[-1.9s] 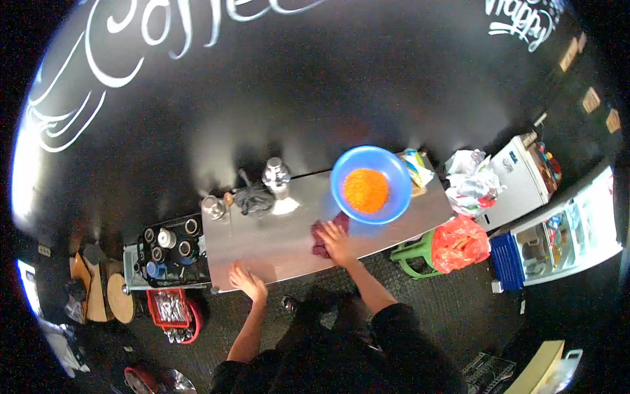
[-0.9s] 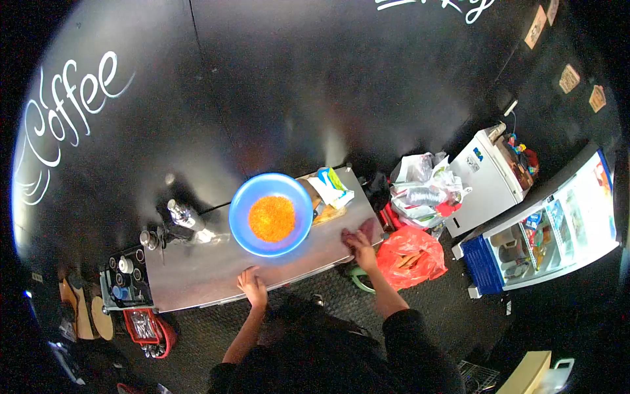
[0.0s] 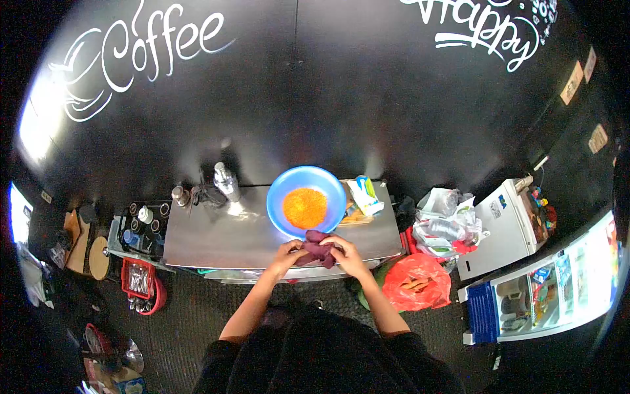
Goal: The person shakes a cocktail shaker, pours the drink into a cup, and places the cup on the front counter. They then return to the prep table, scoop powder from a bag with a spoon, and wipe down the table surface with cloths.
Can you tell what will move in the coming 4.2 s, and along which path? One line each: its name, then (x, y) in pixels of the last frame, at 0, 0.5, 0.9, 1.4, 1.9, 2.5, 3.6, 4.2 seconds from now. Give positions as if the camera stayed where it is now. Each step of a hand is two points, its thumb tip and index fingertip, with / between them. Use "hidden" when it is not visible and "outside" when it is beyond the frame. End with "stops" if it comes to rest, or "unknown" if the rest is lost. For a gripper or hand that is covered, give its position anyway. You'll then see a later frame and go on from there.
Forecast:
maroon cloth: (317, 250) (293, 254) (276, 260) (152, 322) (106, 379) hidden hidden hidden
left hand: (307, 251)/(307, 248) (280, 244)/(288, 243) (260, 256)/(266, 250) (149, 328)/(151, 317) (114, 383)/(110, 379) unknown
right hand: (331, 250)/(323, 243) (297, 265)/(298, 248) (286, 263)/(286, 248) (165, 319)/(152, 313) (110, 374)/(100, 365) unknown

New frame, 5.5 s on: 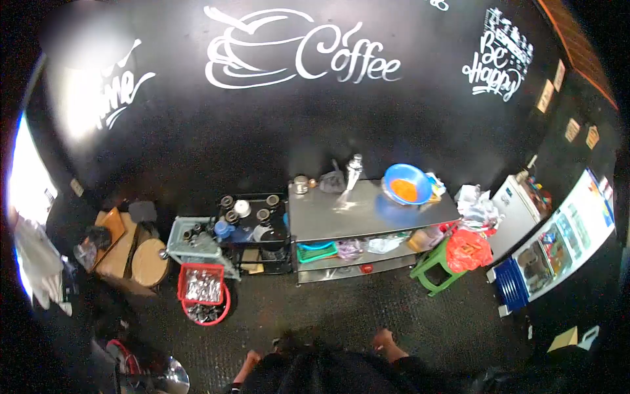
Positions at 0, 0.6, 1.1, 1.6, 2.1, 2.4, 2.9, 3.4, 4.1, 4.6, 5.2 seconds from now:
white paper tissue: hidden hidden (431, 180) (431, 180) (441, 166) (455, 166) (438, 211) (439, 212) (411, 221) (386, 220) (405, 213)
left hand: (264, 351)/(265, 350) (313, 276)/(313, 280) (404, 227)/(403, 234) (430, 191)/(430, 195) (426, 193)/(426, 197) (427, 196)/(427, 199) (420, 221)/(421, 224) (404, 235)/(403, 238) (371, 227)/(373, 227) (346, 232)/(348, 232) (348, 229)/(350, 230)
right hand: (372, 344)/(377, 342) (392, 301)/(393, 304) (424, 262)/(424, 264) (441, 182)/(445, 175) (447, 163)/(446, 162) (461, 174)/(461, 165) (436, 214)/(439, 206) (436, 206)/(440, 199) (405, 211)/(414, 208) (378, 214)/(388, 207) (404, 211)/(406, 204)

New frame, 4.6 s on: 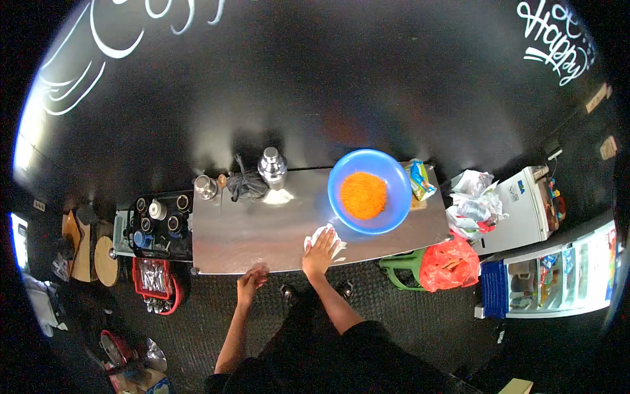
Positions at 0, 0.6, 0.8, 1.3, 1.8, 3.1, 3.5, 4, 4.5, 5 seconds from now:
white paper tissue: (326, 243) (354, 244) (339, 253) (284, 257) (287, 253) (268, 217) stops
left hand: (255, 272)/(260, 268) (256, 271)/(262, 267) (257, 270)/(263, 266) (257, 265)/(263, 261) (231, 268)/(226, 258) (198, 255)/(186, 250) (195, 255)/(188, 250) (258, 216)/(232, 211) (425, 204)/(426, 187) (435, 198)/(436, 186)
right hand: (309, 241)/(328, 229) (347, 251)/(355, 237) (322, 264)/(336, 247) (278, 275)/(275, 256) (266, 274)/(275, 250) (262, 241)/(256, 222) (265, 232)/(259, 219) (357, 242)/(360, 230) (439, 199)/(442, 191) (430, 184)/(433, 183)

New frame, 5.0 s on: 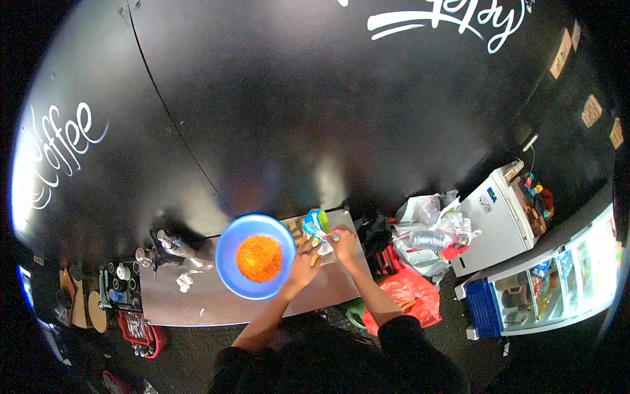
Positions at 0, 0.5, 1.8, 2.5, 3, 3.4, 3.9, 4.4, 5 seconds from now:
white paper tissue: hidden hidden hidden hidden hidden hidden (319, 240) (318, 234) (341, 252)
blue and green tissue pack: (317, 228) (314, 233) (315, 249) (312, 252) (310, 254) (310, 252) (314, 236) (313, 245) (317, 251)
left hand: (320, 258)/(321, 244) (327, 261)/(324, 240) (320, 272)/(325, 266) (313, 281)/(322, 267) (307, 288)/(319, 276) (305, 284)/(316, 272) (319, 268)/(320, 251) (320, 270)/(318, 250) (302, 290)/(307, 278)
right hand: (327, 238)/(331, 236) (330, 236)/(331, 235) (331, 254)/(327, 249) (321, 263)/(323, 258) (315, 266)/(318, 261) (316, 266)/(316, 262) (325, 241)/(325, 238) (323, 229)/(324, 226) (336, 273)/(336, 269)

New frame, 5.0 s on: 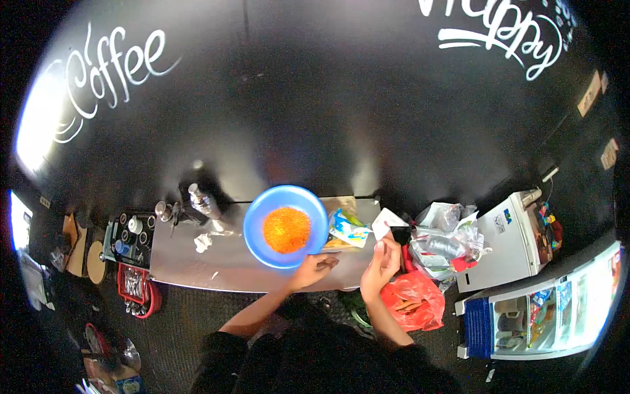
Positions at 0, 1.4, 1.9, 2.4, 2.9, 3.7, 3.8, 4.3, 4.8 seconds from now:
white paper tissue: (387, 224) (188, 237) (174, 232) (165, 263) (223, 265) (149, 254) (152, 258) (208, 275) (255, 253)
left hand: (331, 264)/(338, 252) (145, 260)/(146, 258) (148, 256)/(147, 258) (145, 256)/(145, 257) (146, 256)/(148, 261) (141, 259)/(144, 257) (137, 257)/(136, 254) (142, 259)/(143, 255) (147, 258)/(148, 258)
right hand: (379, 243)/(379, 239) (181, 242)/(194, 229) (177, 243)/(173, 225) (168, 274)/(166, 256) (217, 272)/(224, 260) (153, 269)/(149, 254) (156, 274)/(150, 262) (215, 290)/(207, 276) (243, 256)/(260, 253)

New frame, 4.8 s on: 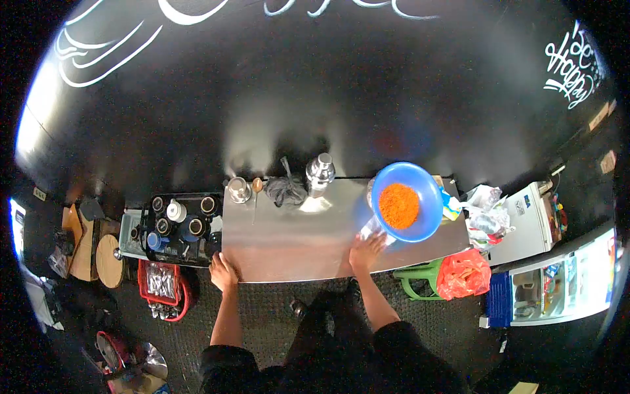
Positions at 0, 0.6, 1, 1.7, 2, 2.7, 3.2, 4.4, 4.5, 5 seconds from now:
white paper tissue: (375, 231) (354, 184) (326, 233) (337, 218) (317, 206) (341, 206) (319, 188) (314, 196) (316, 196) (320, 234)
steel cocktail shaker: (320, 173) (320, 173) (320, 173) (320, 173) (320, 173) (321, 174) (271, 195) (287, 231) (279, 238) (272, 235)
left hand: (221, 254)/(218, 254) (227, 252)/(219, 260) (227, 251)/(223, 266) (229, 251)/(223, 266) (228, 249)/(212, 251) (332, 183)/(308, 162) (296, 201)/(259, 192) (309, 239)/(275, 226) (303, 245)/(268, 233) (293, 242)/(257, 235)
right hand: (360, 236)/(381, 230) (343, 191)/(355, 178) (333, 235)/(331, 222) (322, 234)/(333, 214) (298, 227)/(311, 205) (333, 227)/(339, 205) (314, 200)/(316, 182) (323, 213)/(312, 197) (315, 216)/(308, 195) (331, 238)/(317, 237)

